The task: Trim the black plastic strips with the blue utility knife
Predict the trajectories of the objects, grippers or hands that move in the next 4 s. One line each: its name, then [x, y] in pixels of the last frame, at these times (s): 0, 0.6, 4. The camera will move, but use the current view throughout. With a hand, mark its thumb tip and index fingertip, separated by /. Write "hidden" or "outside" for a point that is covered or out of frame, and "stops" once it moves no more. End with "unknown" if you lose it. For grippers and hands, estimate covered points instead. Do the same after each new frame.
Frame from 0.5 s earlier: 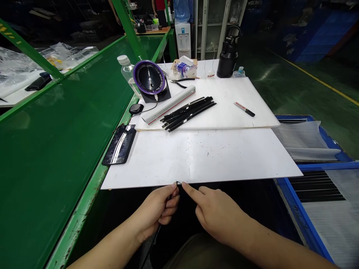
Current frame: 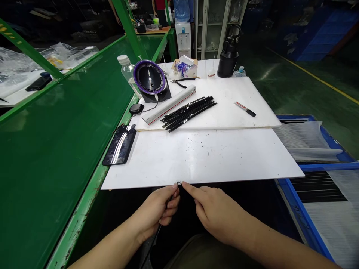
blue utility knife: [182, 183] hidden [235, 145]
black plastic strip: [171, 200] [170, 201] [201, 157]
left hand: [178, 184]/[175, 198] [178, 184]/[175, 200] [200, 155]/[197, 166]
right hand: [199, 203]/[182, 183] [199, 204]/[182, 184] [235, 152]/[234, 135]

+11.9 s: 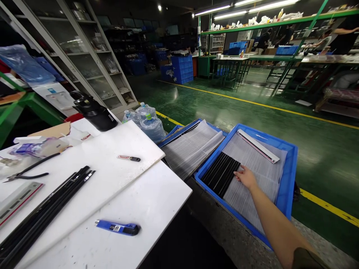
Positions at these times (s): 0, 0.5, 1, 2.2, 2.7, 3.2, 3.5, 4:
blue utility knife: [118, 227] [118, 227] [118, 227] [118, 227] [118, 227] [118, 227] [123, 236] outside
black plastic strip: hidden hidden [19, 228] hidden hidden hidden outside outside

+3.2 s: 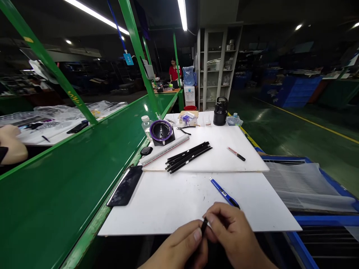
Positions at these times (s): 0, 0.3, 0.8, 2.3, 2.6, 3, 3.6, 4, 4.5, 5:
blue utility knife: [225, 194] [224, 194] [213, 235] [183, 244] [182, 245] [181, 243] [181, 244] [183, 242] [183, 244] [176, 242]
black plastic strip: [203, 228] [177, 218] [171, 241] [166, 233] [166, 234] [165, 234] [166, 235] [162, 243] [150, 261] [154, 253]
left hand: [201, 223]/[205, 252] [179, 217]/[180, 234] [173, 238]/[174, 252] [168, 231]/[164, 250] [167, 232]/[165, 250] [167, 231]/[163, 248] [167, 232]/[164, 249] [168, 235]/[164, 251] [163, 235]/[163, 250] [165, 234]/[161, 250]
right hand: [208, 211]/[209, 226] [222, 198]/[222, 184] [210, 227]/[201, 231] [193, 259]/[180, 234] [202, 267]/[181, 235] [200, 267]/[181, 236] [199, 267]/[181, 236] [195, 258]/[182, 232] [194, 261]/[180, 232] [190, 265]/[173, 235]

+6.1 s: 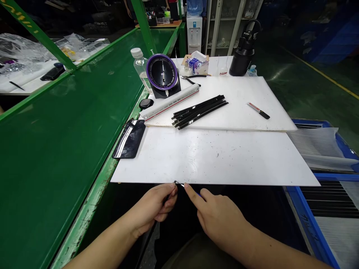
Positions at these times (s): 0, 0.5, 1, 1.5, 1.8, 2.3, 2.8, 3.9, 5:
blue utility knife: [191, 191] [191, 191] [214, 172] [188, 187] [185, 188] [183, 187] [183, 186] [189, 185] [182, 186]
black plastic strip: [163, 205] [163, 206] [169, 206] [163, 206] [165, 200] [166, 199] [167, 199] [166, 206] [163, 205]
left hand: [175, 184]/[173, 197] [176, 183]/[173, 196] [177, 187]/[187, 198] [176, 183]/[174, 196] [176, 184]/[173, 196] [176, 183]/[172, 196] [177, 184]/[173, 195] [175, 187]/[176, 201] [175, 182]/[173, 196]
right hand: [202, 209]/[186, 186] [202, 211]/[185, 187] [221, 188]/[210, 166] [207, 202]/[189, 182] [202, 203]/[185, 183] [205, 204]/[184, 183] [204, 205]/[185, 184] [204, 200]/[189, 180] [204, 206]/[184, 184]

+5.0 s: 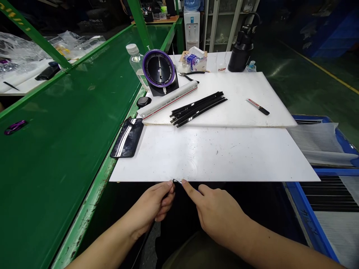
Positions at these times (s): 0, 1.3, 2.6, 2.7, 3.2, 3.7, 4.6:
blue utility knife: [181, 184] [182, 184] [179, 183] [190, 192] [184, 180] [180, 185] [178, 184]
black plastic strip: [162, 203] [159, 205] [160, 204] [160, 201] [166, 198] [163, 196] [164, 193]

